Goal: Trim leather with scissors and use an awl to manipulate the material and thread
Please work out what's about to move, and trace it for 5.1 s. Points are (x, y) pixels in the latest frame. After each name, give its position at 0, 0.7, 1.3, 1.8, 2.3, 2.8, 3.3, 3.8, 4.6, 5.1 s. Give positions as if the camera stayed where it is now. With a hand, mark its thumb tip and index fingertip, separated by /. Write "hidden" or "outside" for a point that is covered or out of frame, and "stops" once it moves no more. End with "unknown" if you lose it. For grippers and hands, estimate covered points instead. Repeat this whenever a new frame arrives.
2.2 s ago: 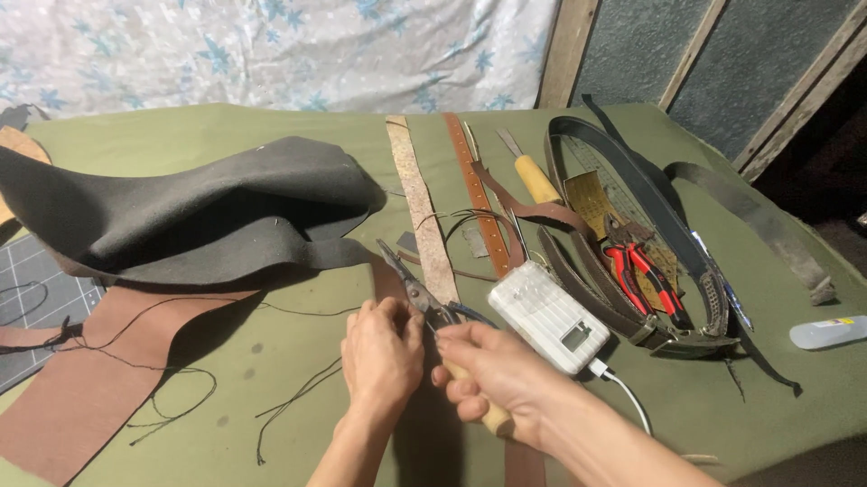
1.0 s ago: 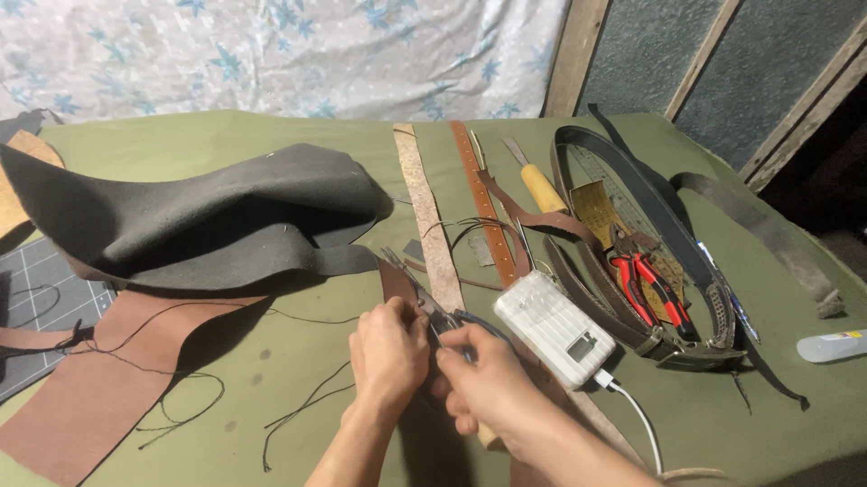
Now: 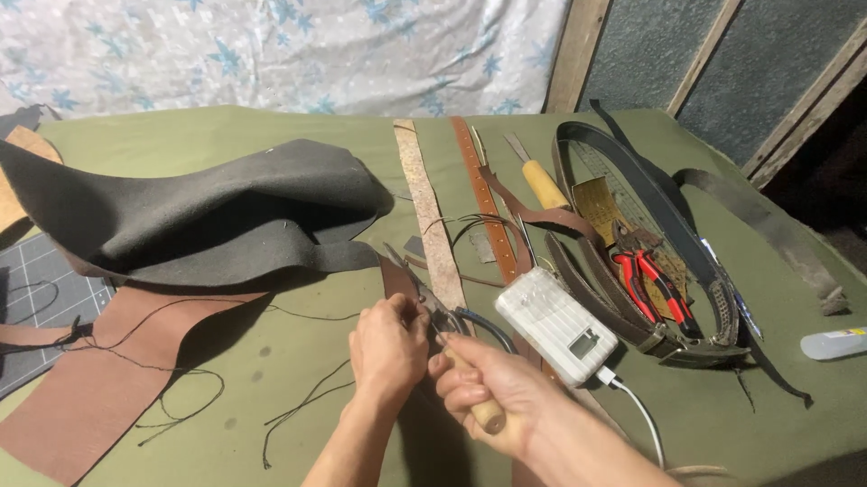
wooden-handled awl: (469, 386) (458, 400) (471, 376) (463, 393) (460, 388) (466, 382) (469, 384) (468, 387) (472, 388) (474, 392)
right hand: (444, 334)/(446, 350) (441, 361)/(429, 322) (440, 337)/(433, 322) (449, 359)/(439, 320) (451, 362)/(439, 320) (438, 328)/(432, 333) (453, 364)/(437, 322) (455, 342)/(440, 304) (459, 343)/(447, 307) (454, 355)/(446, 312)

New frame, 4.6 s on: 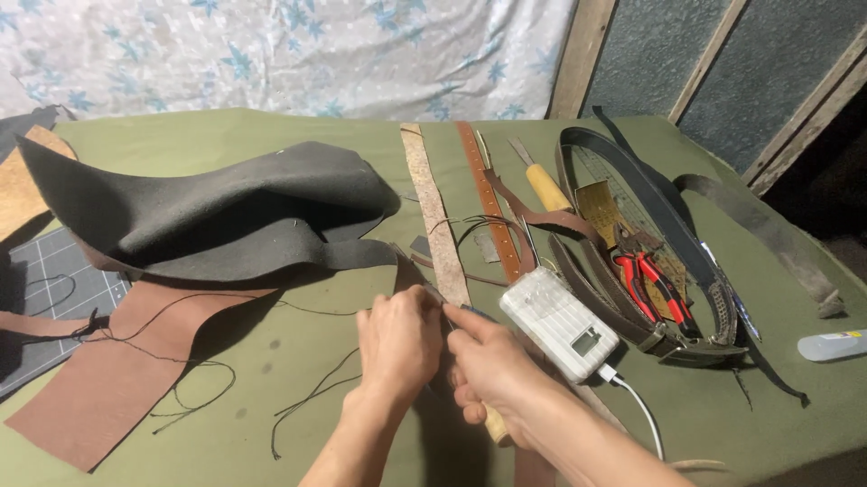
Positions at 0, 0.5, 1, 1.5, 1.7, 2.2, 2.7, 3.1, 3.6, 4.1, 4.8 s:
wooden-handled awl: (474, 386) (477, 389) (481, 386) (491, 386) (478, 365) (486, 384) (493, 377) (481, 365) (477, 359) (485, 365) (468, 294)
dark leather strip with brown underside: (409, 277) (401, 284) (401, 286) (401, 285) (400, 287) (400, 286) (399, 285) (400, 286) (400, 284) (412, 275) (428, 282)
left hand: (425, 308)/(434, 319) (427, 315)/(426, 327) (426, 316)/(428, 329) (432, 320)/(434, 325) (429, 319)/(430, 319) (431, 317)/(433, 330) (427, 321)/(435, 323) (430, 324)/(436, 332) (429, 322)/(433, 319) (427, 287)/(432, 289) (428, 250)/(428, 247)
right hand: (462, 341)/(450, 306) (458, 352)/(449, 311) (459, 349)/(446, 314) (464, 355)/(448, 315) (469, 354)/(448, 316) (460, 337)/(444, 323) (450, 321)/(478, 359) (471, 350)/(452, 318) (470, 350)/(453, 317) (464, 325)/(442, 281) (461, 290)/(436, 240)

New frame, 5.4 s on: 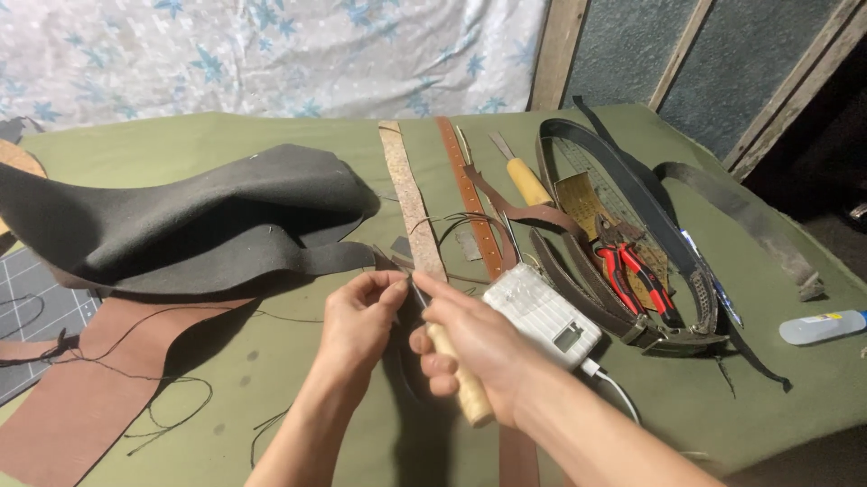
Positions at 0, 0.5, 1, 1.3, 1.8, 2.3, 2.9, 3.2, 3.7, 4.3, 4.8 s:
wooden-handled awl: (447, 352) (439, 351) (442, 342) (439, 338) (437, 340) (445, 385) (438, 368) (441, 361) (441, 360) (430, 354) (457, 415)
dark leather strip with brown underside: (406, 308) (394, 313) (404, 318) (406, 318) (405, 317) (387, 285) (367, 292) (367, 291) (368, 291) (365, 293) (393, 335)
left hand: (403, 284)/(407, 285) (392, 298)/(397, 274) (402, 292)/(394, 282) (398, 291)/(399, 294) (399, 291)/(405, 292) (396, 303)/(404, 307) (401, 319)/(409, 322) (401, 316)/(407, 318) (402, 316)/(406, 318) (395, 322)/(404, 325) (384, 321)/(390, 320)
right hand: (428, 315)/(416, 269) (418, 343)/(420, 264) (428, 340)/(418, 267) (421, 336)/(417, 263) (427, 339)/(411, 287) (424, 339)/(403, 290) (432, 361)/(419, 309) (435, 360)/(416, 302) (425, 365)/(438, 332) (422, 346)/(433, 372) (416, 361)/(395, 366)

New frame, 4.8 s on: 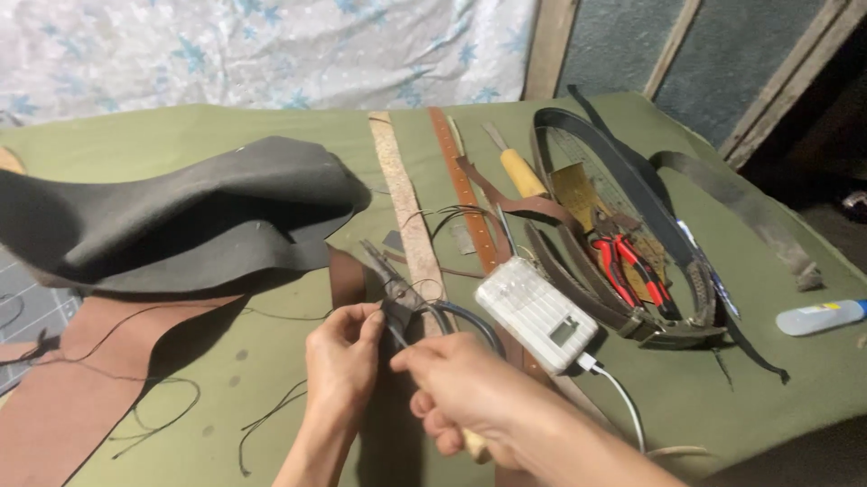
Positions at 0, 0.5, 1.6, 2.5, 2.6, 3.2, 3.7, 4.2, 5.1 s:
wooden-handled awl: (451, 413) (441, 317) (442, 301) (442, 280) (440, 279) (435, 278) (434, 284) (443, 293) (452, 290)
dark leather strip with brown underside: (386, 331) (395, 330) (394, 331) (401, 318) (400, 317) (401, 320) (398, 320) (391, 316) (404, 317)
black thread: (278, 406) (278, 406) (278, 406) (278, 406) (278, 406) (278, 406) (278, 406) (256, 429) (263, 428)
left hand: (376, 317)/(383, 316) (384, 319)/(386, 317) (398, 314)/(389, 292) (396, 285)/(403, 273) (395, 285)/(401, 279) (392, 296)/(406, 278) (390, 293)/(395, 304) (381, 283)/(385, 292) (391, 290)/(396, 296)
right hand: (408, 359)/(388, 363) (414, 324)/(425, 315) (402, 312)/(412, 313) (409, 284)/(415, 287) (409, 284)/(416, 290) (404, 283)/(414, 293) (410, 289)/(417, 299) (403, 293)/(414, 301) (419, 292)/(432, 294)

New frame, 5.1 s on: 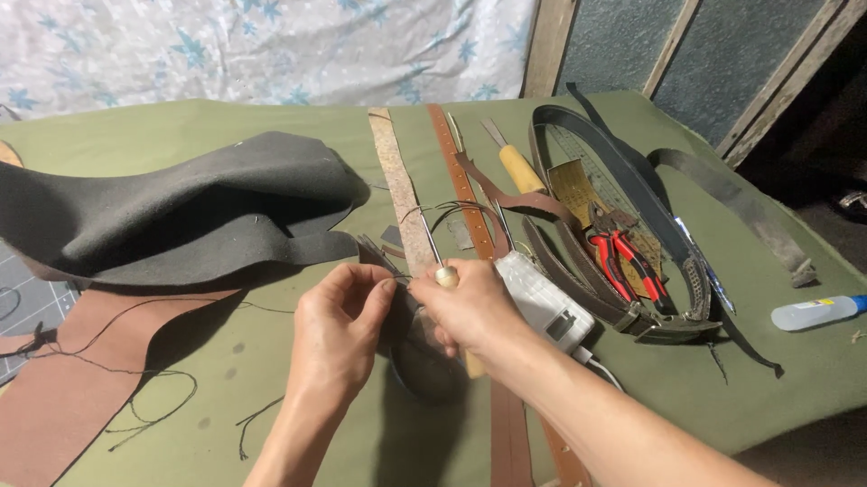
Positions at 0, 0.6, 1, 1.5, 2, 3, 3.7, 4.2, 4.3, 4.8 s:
wooden-handled awl: (448, 284) (444, 280) (435, 277) (431, 281) (434, 285) (464, 297) (470, 250) (449, 272) (451, 284) (459, 290)
black thread: (259, 413) (259, 412) (254, 413) (253, 411) (256, 412) (267, 409) (276, 403) (261, 413) (260, 414) (404, 252)
left hand: (388, 284)/(393, 290) (383, 287)/(371, 286) (382, 288)/(367, 277) (379, 286)/(368, 280) (388, 294)/(379, 282) (389, 304)/(397, 295) (400, 290)/(409, 287) (386, 277)/(380, 263) (382, 268)/(372, 256) (382, 289)/(395, 262)
right hand: (416, 286)/(428, 289) (410, 282)/(418, 285) (416, 290)/(410, 284) (403, 279)/(417, 296) (413, 291)/(414, 296) (407, 278)/(435, 277) (429, 267)/(436, 247) (405, 288)/(415, 281) (402, 282)/(424, 264) (410, 276)/(427, 282)

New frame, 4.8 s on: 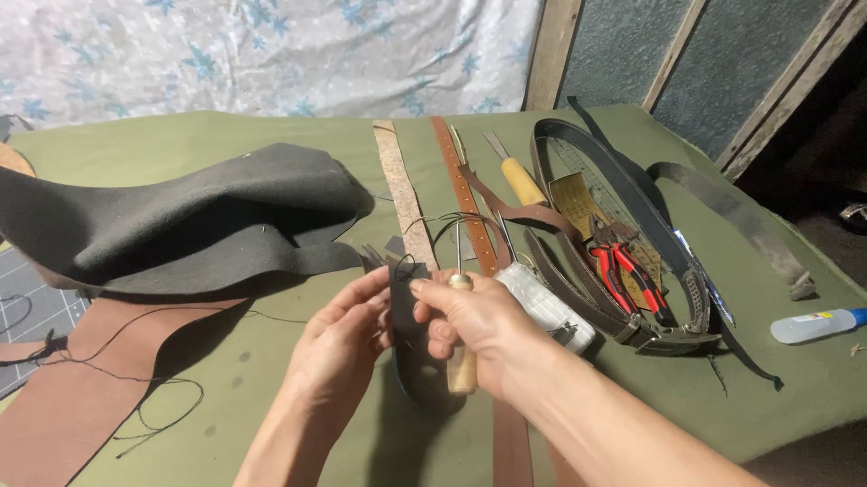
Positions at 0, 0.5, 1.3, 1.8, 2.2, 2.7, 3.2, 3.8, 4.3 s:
wooden-handled awl: (461, 300) (459, 298) (455, 300) (436, 309) (446, 306) (448, 308) (462, 311) (460, 311) (443, 274)
dark leather strip with brown underside: (408, 304) (404, 301) (404, 302) (392, 316) (395, 306) (395, 306) (408, 302) (408, 300) (408, 310)
black thread: (408, 264) (397, 265) (385, 297) (525, 336) (528, 336) (530, 335) (410, 311) (420, 354) (406, 279)
left hand: (385, 298)/(398, 272) (384, 294)/(391, 293) (381, 268)/(374, 322) (374, 288)/(391, 283) (379, 296)/(388, 276) (381, 307)/(388, 292) (384, 312)/(400, 291) (396, 294)/(396, 288) (401, 299)/(406, 293)
right hand: (413, 286)/(429, 292) (412, 279)/(426, 281) (412, 289)/(425, 287) (392, 312)/(396, 301) (404, 294)/(412, 299) (402, 291)/(416, 298) (421, 284)/(427, 286) (418, 292)/(422, 294) (413, 280)/(413, 281)

